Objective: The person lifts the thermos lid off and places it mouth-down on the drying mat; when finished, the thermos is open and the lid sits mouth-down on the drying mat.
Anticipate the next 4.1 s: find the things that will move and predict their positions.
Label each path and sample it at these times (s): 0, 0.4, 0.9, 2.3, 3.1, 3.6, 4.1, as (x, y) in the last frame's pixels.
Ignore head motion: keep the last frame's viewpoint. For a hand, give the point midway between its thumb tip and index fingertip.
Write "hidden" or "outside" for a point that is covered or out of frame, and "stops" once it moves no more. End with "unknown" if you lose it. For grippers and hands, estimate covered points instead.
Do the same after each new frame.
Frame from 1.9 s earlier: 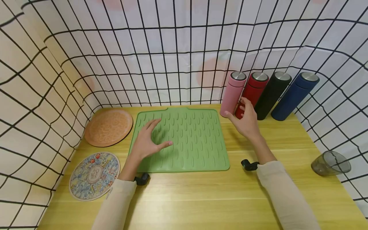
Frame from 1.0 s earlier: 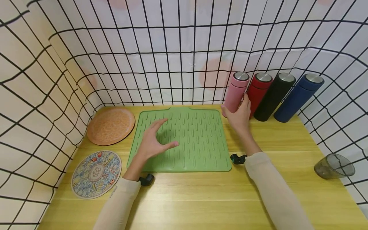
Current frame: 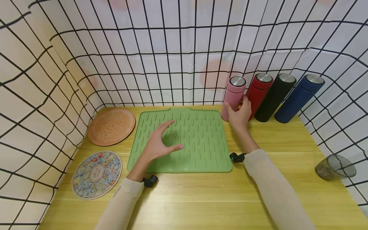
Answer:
pink thermos body: (232, 102) (230, 111) (225, 124) (210, 140) (213, 133) (211, 136) (209, 137)
pink lid with steel top: (237, 84) (230, 94) (218, 103) (186, 133) (186, 128) stops
left hand: (181, 132) (184, 130) (191, 127) (194, 131) (193, 125) (191, 129) (190, 128)
right hand: (236, 98) (232, 106) (226, 118) (207, 139) (208, 135) (207, 137) (205, 137)

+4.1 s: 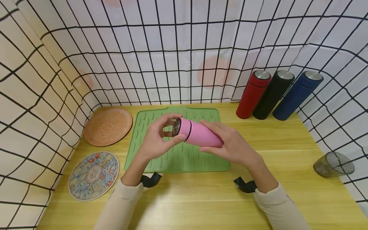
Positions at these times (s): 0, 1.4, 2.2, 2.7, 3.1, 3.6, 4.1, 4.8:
pink thermos body: (207, 136) (210, 134) (212, 135) (212, 135) (213, 134) (212, 134) (213, 137) (218, 124)
left hand: (187, 127) (189, 129) (188, 131) (188, 131) (188, 128) (188, 129) (189, 134) (181, 123)
right hand: (203, 137) (205, 136) (207, 136) (208, 136) (208, 135) (207, 136) (208, 137) (217, 124)

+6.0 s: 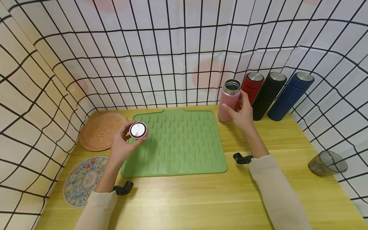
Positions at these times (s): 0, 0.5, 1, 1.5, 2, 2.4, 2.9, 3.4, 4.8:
pink lid with steel top: (139, 131) (136, 139) stops
red thermos body: (250, 93) (250, 93) (250, 93) (250, 93) (250, 93) (250, 93) (250, 93) (250, 93) (244, 103)
left hand: (144, 129) (142, 136) (140, 139) (140, 139) (142, 138) (143, 135) (147, 130) (153, 129) (171, 133)
right hand: (232, 97) (232, 95) (232, 94) (231, 96) (237, 97) (244, 99) (251, 100) (253, 98) (249, 96)

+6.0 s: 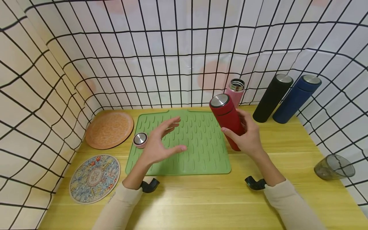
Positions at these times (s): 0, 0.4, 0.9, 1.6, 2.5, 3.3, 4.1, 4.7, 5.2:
red thermos body: (231, 127) (214, 135) (208, 139) (205, 137) (210, 134) (212, 130) stops
red lid with steel top: (221, 103) (198, 118) (186, 133) (183, 128) (186, 128) (185, 126) (185, 130) stops
left hand: (185, 132) (190, 128) (193, 131) (188, 126) (191, 126) (189, 125) (187, 129) (189, 130) (190, 129)
right hand: (231, 119) (213, 129) (204, 138) (201, 137) (204, 135) stops

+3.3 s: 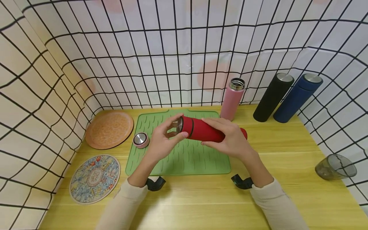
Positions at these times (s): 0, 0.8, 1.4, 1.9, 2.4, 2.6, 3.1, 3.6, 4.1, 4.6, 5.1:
red thermos body: (212, 131) (212, 133) (212, 134) (212, 133) (212, 133) (213, 133) (213, 134) (213, 133) (214, 127) (238, 114) (251, 106)
red lid with steel top: (185, 126) (185, 130) (185, 131) (186, 130) (185, 130) (186, 130) (186, 129) (183, 129) (179, 126) (165, 124) (158, 128)
left hand: (189, 125) (187, 129) (189, 130) (190, 129) (190, 128) (190, 132) (189, 129) (188, 128) (183, 126) (169, 124) (164, 127)
right hand: (204, 134) (205, 135) (206, 135) (206, 135) (205, 135) (207, 135) (206, 135) (207, 135) (212, 129) (238, 112) (255, 99)

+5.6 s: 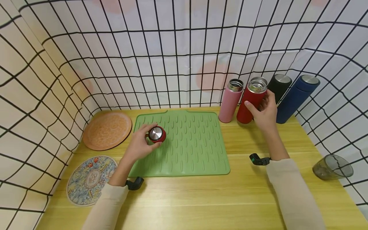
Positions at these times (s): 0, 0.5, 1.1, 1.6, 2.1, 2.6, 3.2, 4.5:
red lid with steel top: (157, 134) (159, 139) stops
left hand: (163, 133) (164, 138) (164, 139) (166, 139) (167, 138) (168, 138) (169, 136) (179, 134)
right hand: (256, 94) (254, 92) (253, 94) (254, 94) (258, 97) (258, 96) (267, 99) (275, 96)

